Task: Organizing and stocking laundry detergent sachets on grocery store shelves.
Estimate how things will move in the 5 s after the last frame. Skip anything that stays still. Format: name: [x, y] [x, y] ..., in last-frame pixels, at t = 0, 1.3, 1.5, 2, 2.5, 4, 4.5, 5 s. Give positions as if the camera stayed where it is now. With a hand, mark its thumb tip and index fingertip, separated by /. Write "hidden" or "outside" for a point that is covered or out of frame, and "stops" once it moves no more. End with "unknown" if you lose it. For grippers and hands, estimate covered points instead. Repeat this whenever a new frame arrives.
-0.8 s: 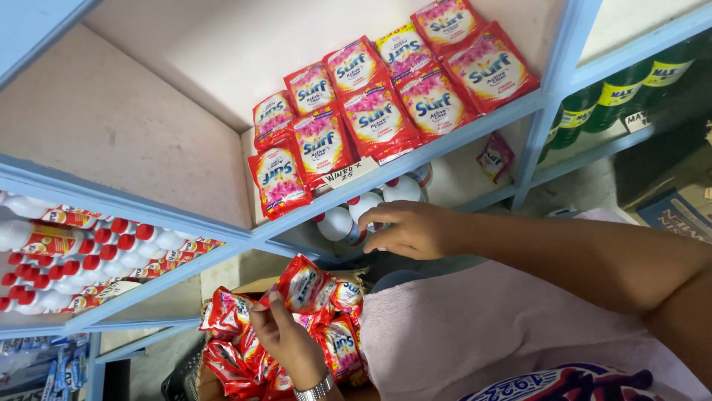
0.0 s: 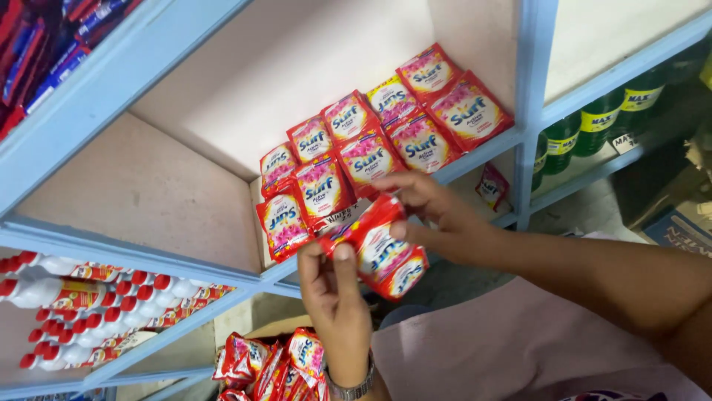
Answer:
red Surf detergent sachet strip: [380, 247] [425, 216] [416, 214] [425, 221] [425, 224] [478, 205] [482, 198] [484, 210]
left hand: [343, 249]/[338, 247] [395, 214]/[383, 191] [393, 210]/[378, 190] [397, 211]/[381, 190] [400, 210]/[394, 205] [428, 187]/[472, 174] [478, 200]/[480, 187] [467, 192]/[469, 177]
right hand: [392, 236]/[371, 192] [422, 191]/[406, 169] [425, 199]/[404, 166] [428, 194]/[412, 174] [419, 209]/[417, 192] [513, 242]/[497, 229] [521, 242]/[516, 176] [494, 208]/[481, 190]

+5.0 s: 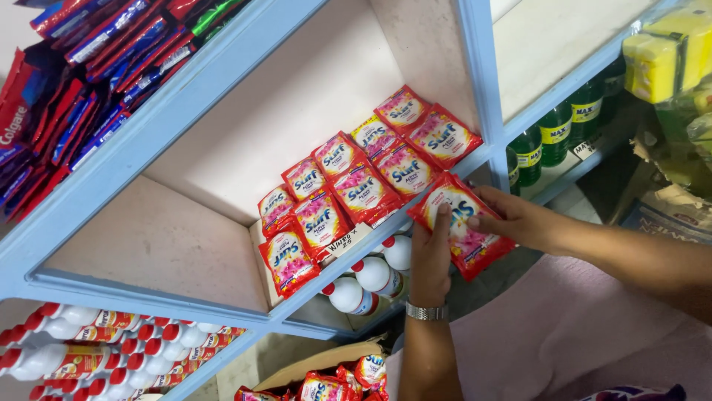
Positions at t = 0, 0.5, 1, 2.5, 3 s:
red Surf detergent sachet strip: [461, 223] [420, 149] [377, 119] hidden hidden
left hand: [441, 208]/[443, 195] [407, 175]/[386, 156] [390, 153]/[369, 140] [376, 188]/[364, 173] [334, 354]/[330, 343]
right hand: [469, 220]/[457, 206] [426, 141]/[416, 134] [379, 115]/[382, 104] [399, 137]/[396, 124] [397, 291]/[377, 290]

